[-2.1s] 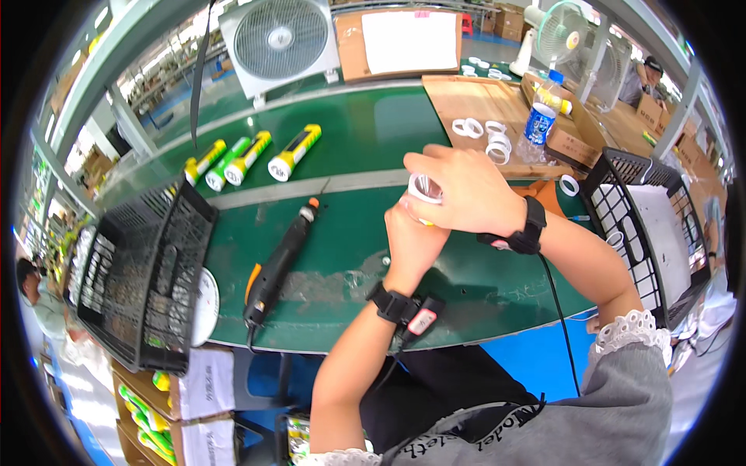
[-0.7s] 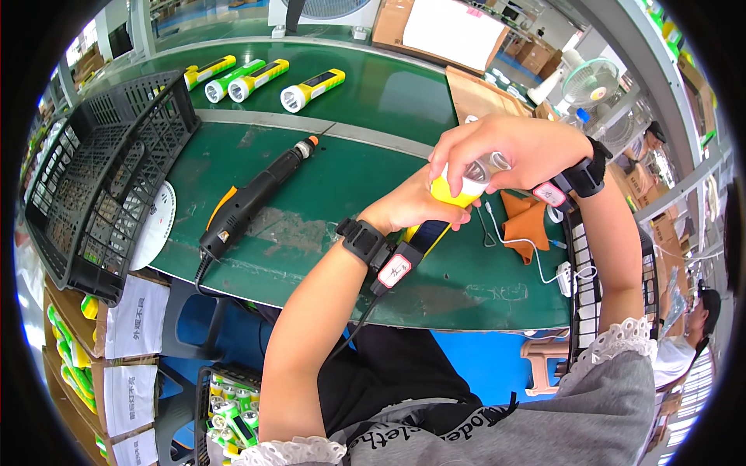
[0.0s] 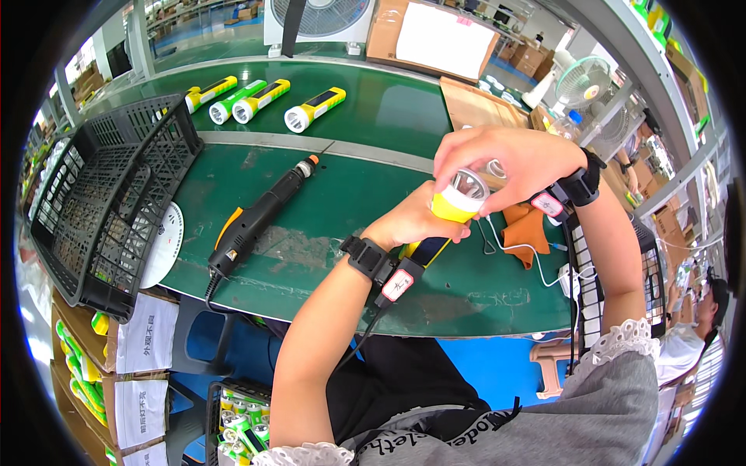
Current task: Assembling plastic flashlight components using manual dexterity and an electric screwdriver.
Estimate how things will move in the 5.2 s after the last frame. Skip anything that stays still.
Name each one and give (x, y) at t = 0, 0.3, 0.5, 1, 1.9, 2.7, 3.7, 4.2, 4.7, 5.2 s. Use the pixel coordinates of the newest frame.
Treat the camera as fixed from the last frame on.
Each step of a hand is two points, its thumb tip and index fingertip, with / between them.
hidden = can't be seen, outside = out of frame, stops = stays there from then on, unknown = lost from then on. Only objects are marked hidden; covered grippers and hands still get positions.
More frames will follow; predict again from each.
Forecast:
yellow and green flashlight: (443, 219) (442, 217) (440, 217) (432, 256) (579, 138) (557, 159) hidden hidden hidden hidden
yellow and green flashlight: (315, 110) (315, 110) (315, 110) (315, 110) (315, 110) (315, 110) (315, 110) (369, 104) (455, 233) (447, 223)
left hand: (467, 236)/(475, 207) (464, 237)/(471, 213) (463, 240)/(469, 215) (458, 246)/(464, 209) (421, 188)/(425, 200) (430, 193)/(432, 202) (390, 173)/(391, 171) (395, 181)/(387, 179) (461, 203)/(466, 207) (445, 204)/(445, 210)
right hand: (488, 213)/(448, 192) (473, 212)/(447, 179) (465, 219)/(452, 185) (436, 214)/(444, 193) (583, 158)/(594, 142) (561, 174)/(562, 159) (413, 127)/(391, 114) (375, 116)/(363, 90) (480, 200)/(459, 169) (451, 276)/(460, 244)

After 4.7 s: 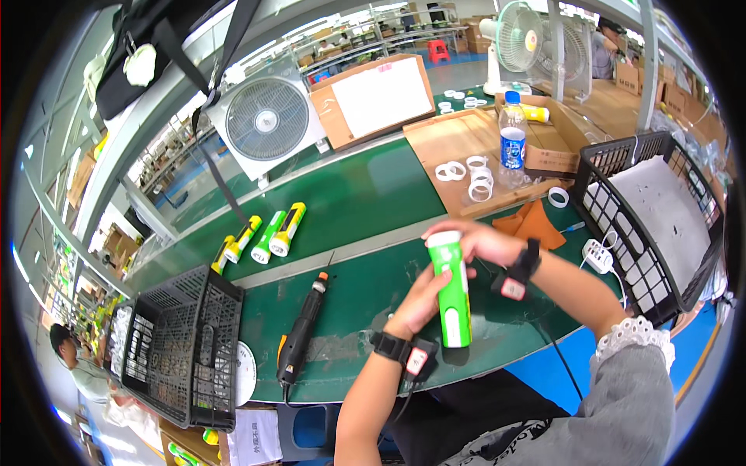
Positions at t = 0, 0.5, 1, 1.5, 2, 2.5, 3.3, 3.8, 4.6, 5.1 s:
yellow and green flashlight: (451, 289) (448, 279) (451, 277) (438, 277) (426, 271) (444, 273) (451, 278) (452, 275) (429, 269) (440, 254)
white charging cable: (532, 260) (532, 260) (532, 260) (532, 260) (532, 260) (552, 261) (555, 261) (551, 261) (537, 254) (537, 254)
left hand: (440, 265)/(456, 257) (441, 261)/(446, 264) (447, 257)/(452, 260) (419, 254)/(436, 258) (414, 252)/(417, 245) (439, 256)/(442, 254) (469, 282)/(440, 247) (469, 286)/(436, 240) (405, 252)/(435, 244) (423, 252)/(430, 233)
right hand: (457, 251)/(430, 232) (461, 327)/(459, 296) (461, 328)/(458, 292) (473, 348)/(459, 343) (471, 326)/(462, 297) (488, 256)/(490, 245) (474, 266)/(468, 261) (477, 261)/(471, 256) (466, 302)/(441, 315) (468, 295)/(461, 275)

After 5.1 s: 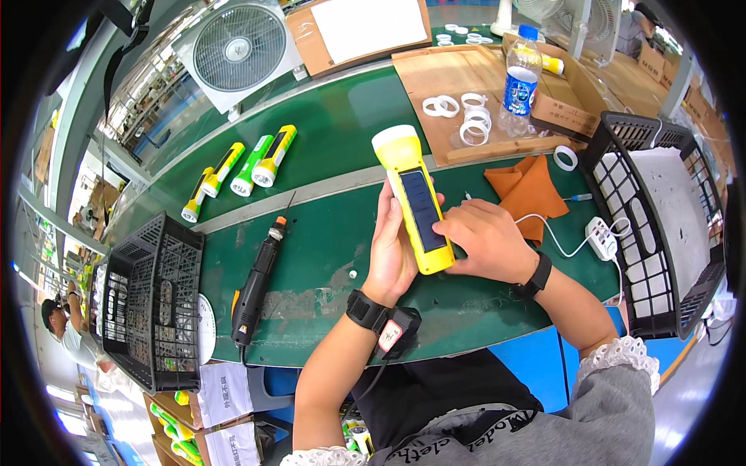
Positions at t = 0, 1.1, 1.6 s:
yellow and green flashlight: (416, 202) (660, 147) (612, 218)
left hand: (394, 198)/(408, 174) (400, 200)/(410, 198) (378, 195)/(379, 204)
right hand: (447, 256)/(440, 232) (657, 169)/(671, 172) (539, 84)/(523, 67)

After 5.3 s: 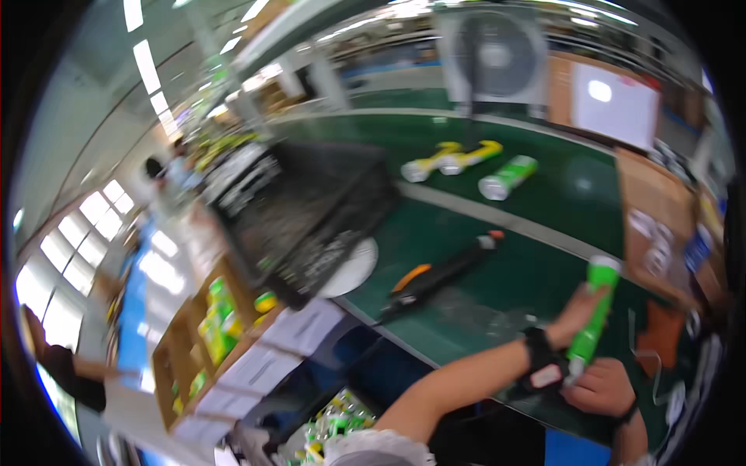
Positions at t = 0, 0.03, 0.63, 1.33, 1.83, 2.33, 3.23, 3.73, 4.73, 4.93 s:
yellow and green flashlight: (592, 315) (588, 310) (622, 306) (611, 318) (615, 309) (623, 313) stops
white charging cable: (646, 353) (646, 353) (646, 353) (657, 364) (665, 372) (664, 377) (669, 381) stops
left hand: (612, 285)/(611, 293) (598, 282)/(598, 293) (609, 274)/(611, 280) (627, 302)/(621, 293) (621, 315)/(620, 275) (624, 337)/(630, 281) (624, 347)/(627, 275) (628, 337)/(630, 279) (630, 341)/(630, 287) (626, 338)/(627, 281)
right hand: (577, 396)/(574, 393) (570, 395)/(564, 391) (578, 394)/(584, 395) (646, 328)/(651, 318) (645, 318)/(646, 308) (645, 320)/(647, 309) (642, 324)/(644, 315) (646, 321)/(649, 312) (642, 330)/(646, 322) (642, 324)/(644, 316)

